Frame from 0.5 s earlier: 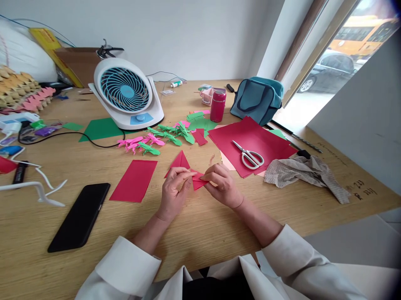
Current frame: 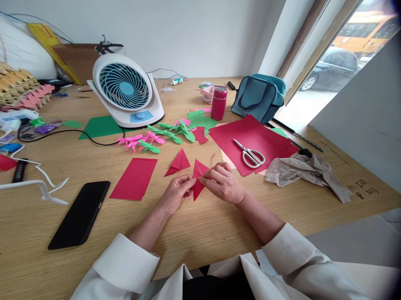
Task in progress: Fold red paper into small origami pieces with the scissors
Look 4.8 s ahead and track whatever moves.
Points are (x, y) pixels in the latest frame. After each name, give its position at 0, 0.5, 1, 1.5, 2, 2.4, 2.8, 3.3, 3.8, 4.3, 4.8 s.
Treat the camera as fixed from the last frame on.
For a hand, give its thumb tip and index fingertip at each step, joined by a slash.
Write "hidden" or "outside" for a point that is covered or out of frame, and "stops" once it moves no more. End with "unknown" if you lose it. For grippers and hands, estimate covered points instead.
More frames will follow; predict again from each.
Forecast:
red folded origami paper: (199, 178) (193, 166) (193, 167) (199, 169) (201, 174) (204, 179) (209, 187) (204, 180) (202, 181) (197, 191) (191, 184)
left hand: (198, 179)/(191, 187) (192, 175)/(188, 184) (192, 175)/(186, 185) (196, 179)/(190, 188) (197, 181)/(190, 189) (200, 186)/(192, 193) (201, 192)/(193, 197) (200, 186)/(191, 193) (199, 184)/(192, 190) (195, 178)/(188, 187) (186, 172)/(181, 180)
right hand: (206, 180)/(199, 182) (195, 179)/(198, 177) (199, 173)/(203, 184) (199, 175)/(197, 173) (200, 173)/(202, 173) (201, 176)/(204, 177) (207, 167)/(210, 170) (202, 173)/(206, 176) (201, 177)/(204, 180) (196, 188)/(202, 190) (196, 190)/(202, 193)

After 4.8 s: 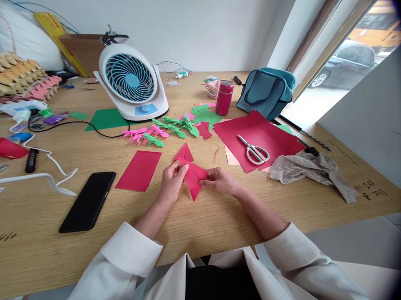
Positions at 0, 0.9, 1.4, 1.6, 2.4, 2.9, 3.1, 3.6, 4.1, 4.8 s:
red folded origami paper: (194, 178) (196, 164) (196, 164) (197, 165) (203, 176) (200, 167) (200, 169) (201, 172) (198, 176) (197, 178)
left hand: (189, 166)/(184, 173) (196, 167)/(190, 174) (194, 167)/(188, 175) (194, 168)/(188, 175) (193, 171)/(197, 165) (195, 171)/(194, 174) (197, 171)/(196, 174) (196, 174)/(196, 177) (195, 173)/(193, 178) (197, 170)/(193, 173)
right hand: (199, 183)/(204, 187) (200, 170)/(207, 179) (200, 170)/(205, 178) (199, 174)/(206, 179) (204, 169)/(205, 158) (215, 155)/(204, 167) (207, 165)/(202, 168) (200, 172)/(202, 173) (199, 173)/(201, 173) (202, 170)/(197, 170)

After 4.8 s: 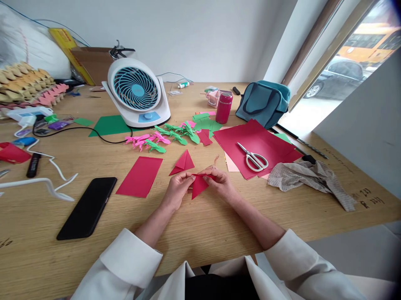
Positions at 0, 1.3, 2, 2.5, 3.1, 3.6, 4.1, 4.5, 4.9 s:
red folded origami paper: (199, 184) (200, 184) (204, 179) (203, 180) (203, 180) (203, 180) (200, 174) (202, 174) (205, 174)
left hand: (198, 177)/(195, 179) (199, 177)/(199, 176) (203, 179)/(205, 180) (205, 182)/(205, 181) (206, 183)/(205, 182) unknown
right hand: (203, 176)/(198, 176) (209, 178)/(198, 183) (212, 174)/(203, 178) (213, 175)/(203, 181) (213, 175)/(202, 180) (212, 175)/(203, 179) (212, 168)/(206, 161) (204, 174)/(200, 175) (203, 176)/(200, 174)

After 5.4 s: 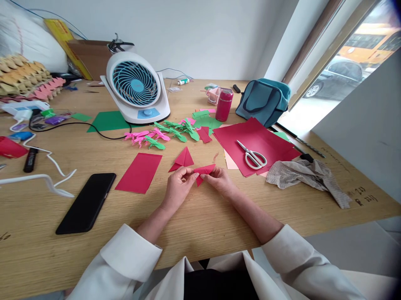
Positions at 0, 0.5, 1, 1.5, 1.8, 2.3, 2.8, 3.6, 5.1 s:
right hand: (201, 175)/(198, 171) (201, 175)/(198, 172) (199, 175)/(196, 175) (199, 179)/(199, 180) (197, 182)/(198, 182) (199, 179)/(199, 179) (198, 179)/(203, 181) (200, 180)/(207, 183) (202, 173)/(201, 175)

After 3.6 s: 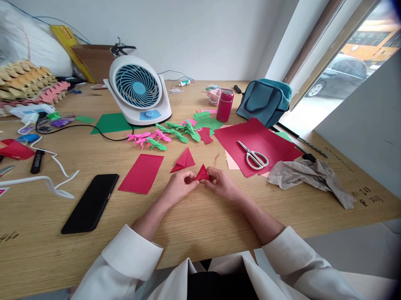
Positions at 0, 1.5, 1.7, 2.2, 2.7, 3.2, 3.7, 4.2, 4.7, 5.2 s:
left hand: (198, 181)/(195, 183) (200, 177)/(199, 179) (198, 176)/(198, 179) (198, 177)/(199, 178) (196, 178)/(198, 178) (194, 176)/(197, 179) (195, 176)/(197, 179) (197, 175)/(196, 179) (199, 180)/(198, 182) (199, 172)/(194, 176)
right hand: (201, 181)/(208, 183) (203, 173)/(202, 176) (204, 174)/(202, 175) (203, 175)/(202, 176) (203, 175)/(201, 177) (202, 177)/(200, 180) (202, 176)/(201, 178) (201, 177)/(202, 180) (199, 180)/(202, 183) (203, 172)/(204, 174)

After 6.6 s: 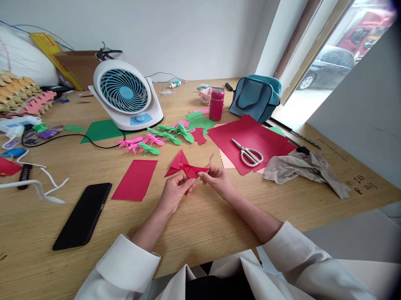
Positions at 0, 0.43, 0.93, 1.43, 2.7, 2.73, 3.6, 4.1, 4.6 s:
left hand: (197, 179)/(193, 183) (197, 179)/(192, 184) (198, 179)/(192, 185) (197, 179)/(189, 185) (195, 178)/(187, 185) (195, 178)/(188, 185) (193, 176)/(185, 183) stops
right hand: (198, 172)/(202, 178) (197, 173)/(201, 177) (195, 177)/(200, 181) (194, 177)/(201, 181) (193, 180)/(198, 182) (193, 180)/(198, 183) (192, 181)/(199, 183) (192, 182)/(197, 186) unknown

